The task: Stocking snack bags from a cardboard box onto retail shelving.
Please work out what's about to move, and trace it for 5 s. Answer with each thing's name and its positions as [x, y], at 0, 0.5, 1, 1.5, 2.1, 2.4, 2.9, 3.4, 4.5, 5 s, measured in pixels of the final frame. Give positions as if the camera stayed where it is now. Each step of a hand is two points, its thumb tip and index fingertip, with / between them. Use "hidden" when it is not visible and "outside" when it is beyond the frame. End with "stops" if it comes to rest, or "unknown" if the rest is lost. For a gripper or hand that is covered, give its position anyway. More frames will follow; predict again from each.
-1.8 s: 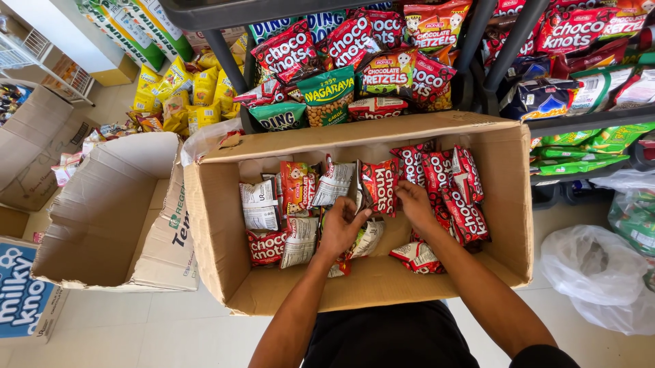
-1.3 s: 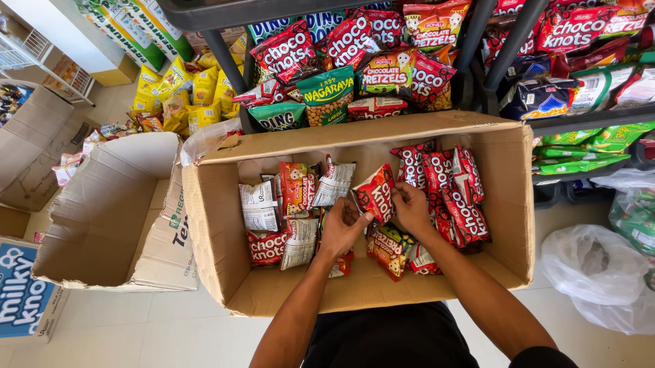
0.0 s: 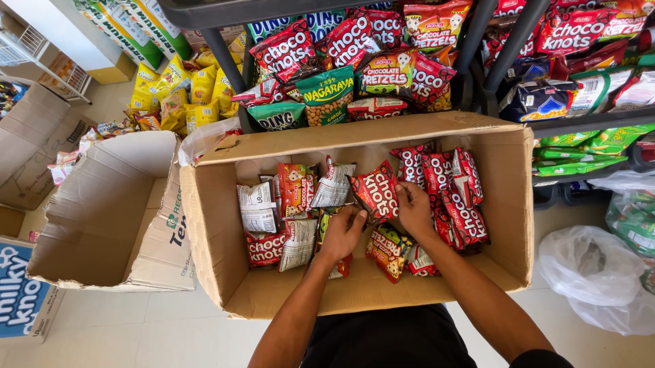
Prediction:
red Choco Knots bag: [376, 192] [378, 189] [376, 191] [376, 192] [373, 196] [379, 200] [381, 200] [370, 215] outside outside
left hand: [362, 212]/[359, 218] [366, 214]/[364, 226] [354, 211]/[355, 226] [359, 211]/[355, 228] [362, 215]/[364, 224] [371, 222]/[368, 235] [360, 214]/[363, 220] [355, 212]/[355, 199] outside outside
right hand: [396, 187]/[392, 188] [399, 185]/[395, 187] [398, 186]/[392, 189] [399, 186]/[393, 190] [390, 190]/[386, 193] [392, 189]/[384, 192] [397, 186]/[391, 189] [386, 195]/[383, 197] outside outside

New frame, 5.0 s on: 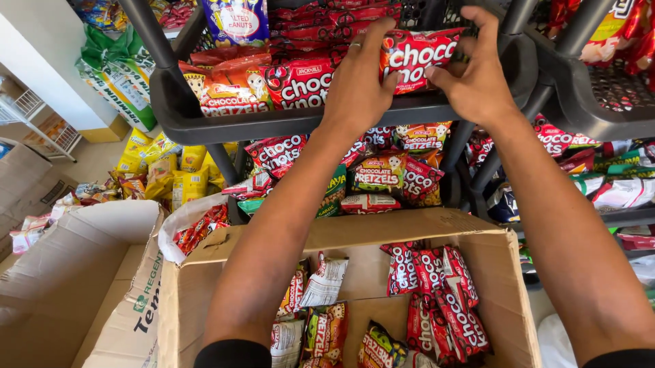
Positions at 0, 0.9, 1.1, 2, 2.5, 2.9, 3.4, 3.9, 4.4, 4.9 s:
red Choco Knots bag: [422, 59] [405, 80] [403, 83] hidden hidden hidden hidden hidden hidden hidden
orange and green chocolate pretzels bag: hidden hidden hidden hidden hidden hidden hidden hidden [295, 312] [299, 290]
orange chocolate pretzels bag: [294, 289] [294, 289] [294, 289] [292, 288] [291, 287] [329, 287] [350, 312] [326, 310] stops
snack bag with white label back: [324, 281] [324, 281] [324, 281] [324, 281] [339, 280] [347, 288] [357, 298] [368, 309] [345, 328] [331, 327]
red Choco Knots bag with white back: hidden hidden hidden hidden [276, 279] [276, 279] [276, 279] [280, 282] [248, 318] [368, 272]
left hand: [398, 72]/[386, 12] [376, 95]/[376, 81] [378, 93]/[372, 85] [367, 170]/[370, 148] [343, 303]/[328, 266] [343, 303]/[342, 290] [342, 334]/[342, 312] [289, 305]/[261, 261] [293, 297]/[292, 288] [296, 285]/[286, 262]
right hand: [429, 72]/[460, 17] [430, 83]/[423, 59] [428, 86]/[423, 65] unknown

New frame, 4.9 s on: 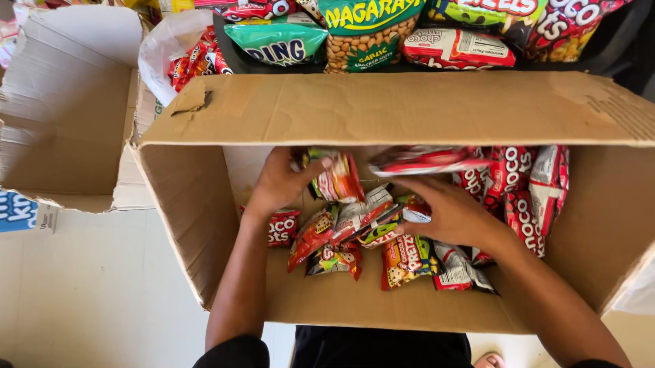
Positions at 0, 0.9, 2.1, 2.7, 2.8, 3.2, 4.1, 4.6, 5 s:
red Choco Knots bag: hidden hidden hidden hidden hidden [512, 209] [534, 190] hidden hidden
red Choco Knots bag: hidden hidden hidden [444, 185] [450, 184] [469, 162] [499, 152] stops
orange and green chocolate pretzels bag: [333, 176] [326, 161] stops
red Choco Knots bag with white back: [428, 160] [488, 141] [462, 155] hidden hidden hidden hidden hidden hidden
left hand: [327, 163]/[314, 131] [362, 196]/[368, 188] [366, 184]/[364, 162] [417, 190]/[409, 152] [431, 201]/[438, 168] [494, 227]/[486, 178] [469, 162]/[477, 157] unknown
right hand: [395, 223]/[394, 180] [438, 165]/[440, 145] [413, 202]/[409, 178] [470, 231]/[472, 197] [506, 181]/[528, 144] [510, 172]/[504, 154] [584, 172]/[585, 160] unknown

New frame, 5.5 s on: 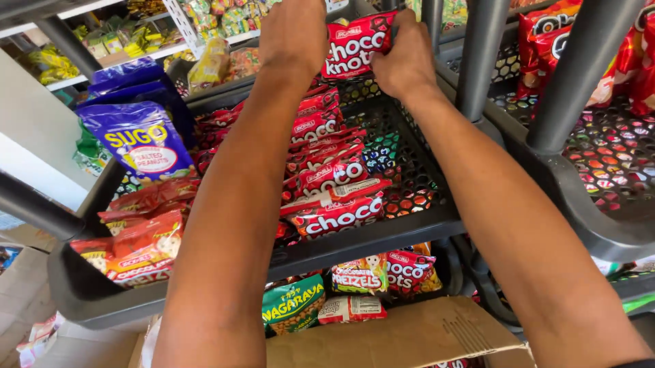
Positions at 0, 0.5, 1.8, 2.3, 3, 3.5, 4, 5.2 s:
red Choco Knots bag: [358, 46] [359, 38] [346, 86] [349, 79] hidden hidden hidden hidden
left hand: [311, 24]/[314, 14] [322, 25]/[318, 15] [319, 69]/[327, 59] [316, 70]/[323, 60] [338, 125]/[340, 117] outside outside outside
right hand: [380, 52]/[398, 20] [382, 44]/[400, 9] [361, 81]/[372, 47] [359, 93]/[350, 70] [371, 106]/[355, 78] outside outside outside

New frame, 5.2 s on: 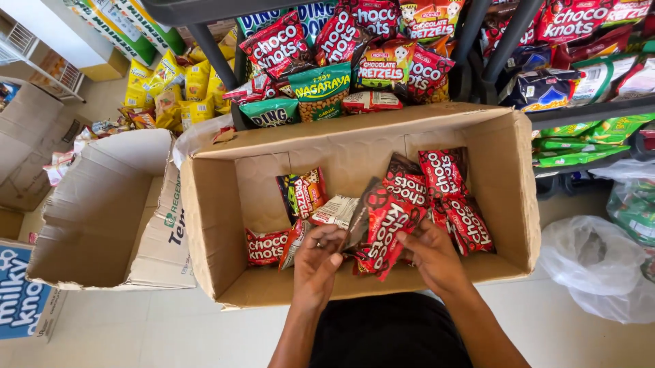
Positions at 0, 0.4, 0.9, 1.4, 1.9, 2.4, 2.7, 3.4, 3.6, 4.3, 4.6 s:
red Choco Knots bag: [387, 230] [386, 236] [381, 258] [385, 257] [375, 221] outside outside outside outside outside outside
left hand: [340, 252]/[334, 230] [355, 258]/[349, 254] [348, 261]/[343, 247] [340, 268]/[333, 265] [386, 229]/[384, 199] outside outside outside outside outside outside
right hand: [401, 235]/[397, 223] [418, 224]/[416, 222] [408, 242]/[409, 231] [417, 237]/[415, 236] [394, 215]/[396, 209] outside outside outside outside outside outside

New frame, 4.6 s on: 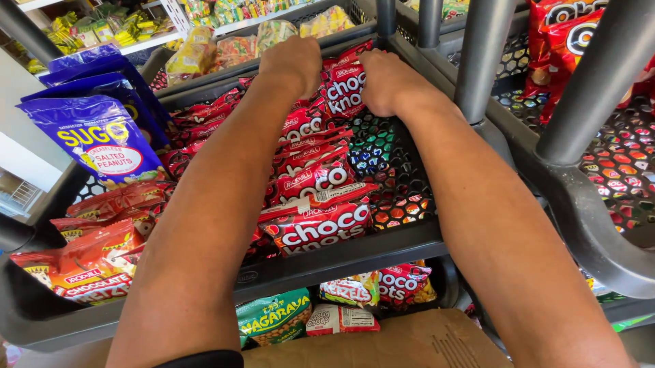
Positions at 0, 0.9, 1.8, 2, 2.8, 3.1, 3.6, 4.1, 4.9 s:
left hand: [300, 81]/[304, 65] [305, 74]/[304, 61] [318, 77]/[304, 57] [308, 83]/[303, 72] outside outside outside outside outside
right hand: [371, 89]/[361, 66] [370, 103]/[370, 69] [374, 110]/[372, 63] [376, 107]/[375, 47] unknown

